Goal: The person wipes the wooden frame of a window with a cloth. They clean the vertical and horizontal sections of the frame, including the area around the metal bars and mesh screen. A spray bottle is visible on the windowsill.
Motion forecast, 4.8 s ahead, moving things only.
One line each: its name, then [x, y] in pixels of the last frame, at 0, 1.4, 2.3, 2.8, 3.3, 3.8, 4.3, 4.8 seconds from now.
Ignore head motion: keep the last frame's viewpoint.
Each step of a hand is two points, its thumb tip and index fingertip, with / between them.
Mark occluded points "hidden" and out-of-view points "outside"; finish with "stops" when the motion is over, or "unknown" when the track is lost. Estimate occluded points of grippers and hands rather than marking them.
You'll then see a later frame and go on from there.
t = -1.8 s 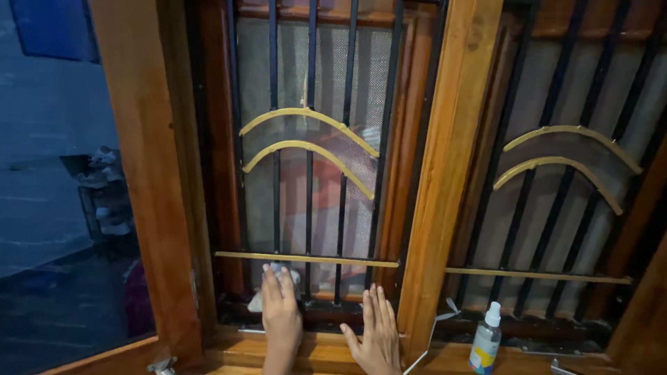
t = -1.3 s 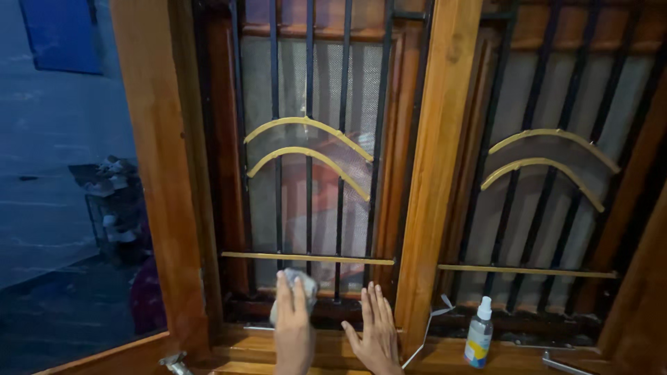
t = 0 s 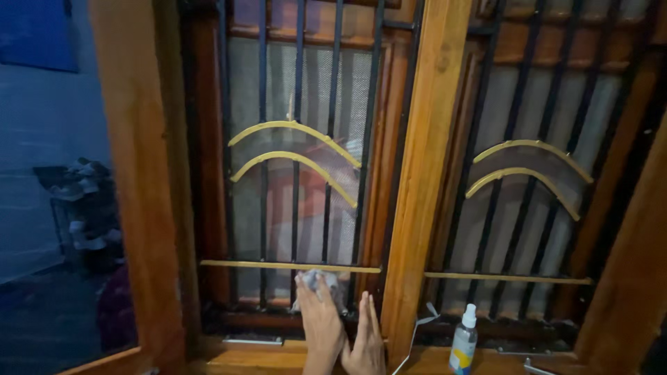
grey-white cleaning cloth: [317, 285] [352, 287] [361, 282] [359, 289] [353, 327] [340, 310] [343, 356] [301, 308]
left hand: [332, 296]/[316, 271] [327, 297]/[321, 273] [271, 284]/[256, 258] [254, 293]/[256, 259] [254, 295]/[258, 259] [251, 291]/[254, 258] [247, 293]/[258, 258] [235, 301]/[253, 260]
right hand: [342, 330]/[366, 299] [337, 308]/[340, 280] [359, 311]/[353, 283] [359, 309]/[353, 284] [357, 333]/[349, 327] [333, 330]/[322, 298] [347, 335]/[325, 321] [299, 326]/[283, 294]

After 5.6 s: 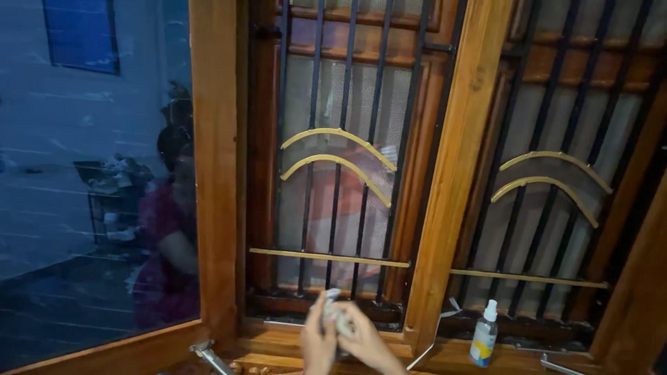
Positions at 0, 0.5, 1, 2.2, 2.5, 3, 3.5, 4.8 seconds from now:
grey-white cleaning cloth: [336, 315] [295, 304] [315, 306] [264, 261] [253, 247] [253, 255] [250, 302] [302, 330]
left hand: [334, 314]/[323, 288] [317, 308]/[316, 285] [319, 330]/[326, 299] [281, 266]/[278, 243] [261, 261]/[263, 232] [261, 271]/[259, 244] [265, 315]/[259, 309] [314, 336]/[302, 321]
right hand: [338, 335]/[335, 304] [361, 328]/[374, 290] [362, 322]/[374, 288] [366, 328]/[375, 295] stops

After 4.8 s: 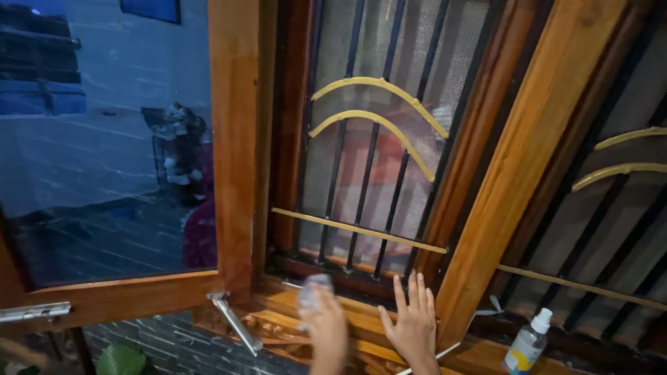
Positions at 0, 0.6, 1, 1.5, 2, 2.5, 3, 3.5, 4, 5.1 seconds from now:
grey-white cleaning cloth: [314, 296] [277, 278] [315, 303] [374, 307] [343, 304] [391, 325] [417, 258] [412, 313] [391, 344] [280, 315]
left hand: [325, 305]/[315, 287] [294, 281]/[291, 276] [344, 301]/[337, 285] [378, 323]/[362, 276] [325, 301]/[310, 277] [325, 302]/[309, 277] [326, 302]/[307, 277] [324, 304]/[307, 278] [320, 303]/[311, 283] [292, 333]/[275, 311]
right hand: [382, 306]/[398, 276] [393, 306]/[408, 278] [397, 309]/[409, 280] [391, 329]/[389, 297] [346, 313]/[350, 288] [400, 337]/[403, 316] [421, 283]/[427, 257] [404, 328]/[414, 318] [418, 342]/[401, 335] [350, 336]/[351, 293]

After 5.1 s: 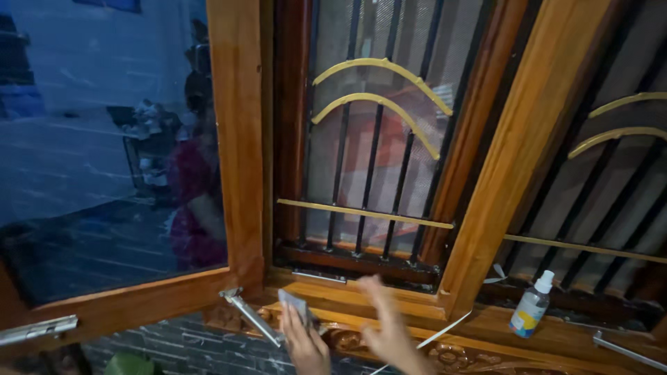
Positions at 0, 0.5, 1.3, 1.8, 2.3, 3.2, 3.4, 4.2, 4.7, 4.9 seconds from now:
grey-white cleaning cloth: [295, 310] [301, 317] [385, 327] [452, 334] [406, 336] [478, 347] [436, 319] [429, 309] [461, 239] [481, 235]
thin white cord: [436, 335] [436, 335] [436, 335] [423, 347] [446, 321] [433, 340] [408, 352] [421, 350] stops
left hand: [309, 326]/[291, 307] [313, 325]/[301, 312] [391, 335]/[381, 319] [404, 359]/[389, 339] [385, 337]/[380, 331] [384, 371]/[382, 367] [382, 361]/[378, 355] [318, 332]/[310, 305] [316, 325]/[310, 310] [315, 323]/[311, 312]
right hand: [367, 322]/[364, 282] [396, 319]/[403, 287] [420, 325]/[431, 296] [475, 343]/[489, 326] [387, 349]/[394, 332] [484, 354]/[483, 331] [439, 333]/[440, 310] [414, 325]/[413, 307] [450, 251]/[442, 232] [453, 247]/[452, 221]

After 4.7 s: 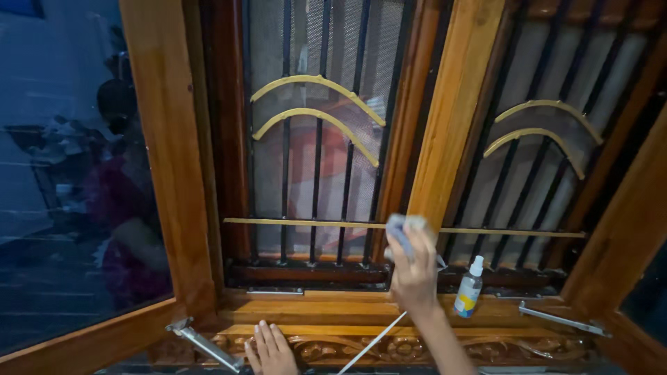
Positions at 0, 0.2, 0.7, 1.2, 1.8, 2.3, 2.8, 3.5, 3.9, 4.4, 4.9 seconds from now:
grey-white cleaning cloth: [406, 234] [425, 229] [402, 301] [400, 230] [368, 217] [369, 212] [441, 115] [558, 90] outside outside outside
left hand: [278, 338]/[270, 324] [276, 337]/[271, 326] [278, 336]/[270, 319] [347, 223]/[333, 207] [336, 220]/[332, 214] [333, 217]/[330, 213] [328, 257]/[322, 241] [444, 117]/[428, 97] [504, 8]/outside [505, 18]/outside [505, 17]/outside
right hand: [398, 247]/[389, 230] [401, 243]/[398, 218] [381, 309]/[384, 292] [409, 253]/[405, 228] [378, 218]/[368, 206] [376, 220]/[369, 203] [459, 143]/[460, 93] [560, 97]/[623, 47] outside outside outside

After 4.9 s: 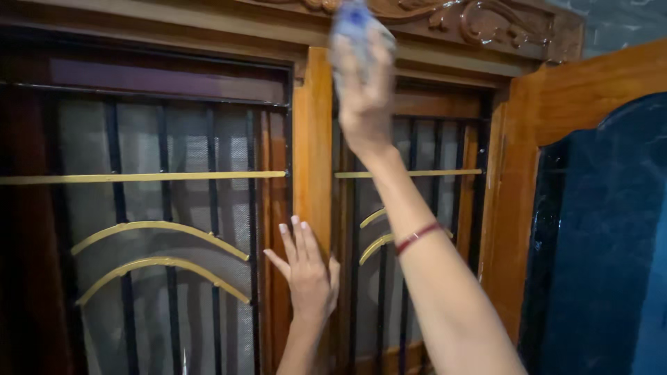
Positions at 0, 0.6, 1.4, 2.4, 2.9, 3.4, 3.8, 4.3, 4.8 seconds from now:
grey-white cleaning cloth: [360, 36] outside outside [520, 38] [457, 54] [347, 31] [417, 40] [473, 55] [515, 61]
left hand: [332, 257]/[302, 223] [322, 255]/[307, 227] [318, 193]/[312, 152] [320, 190]/[318, 150] [316, 188]/[315, 151] [315, 190]/[313, 151] [314, 191]/[312, 150] [314, 188]/[313, 147] [317, 186]/[318, 149]
right hand: [348, 71]/[341, 40] [395, 25]/outside [454, 36]/outside [490, 63]/[512, 23] [479, 89]/[455, 59] [347, 73]/[320, 39] [417, 69]/[390, 40] [466, 75]/[454, 50] [513, 79]/[537, 46]

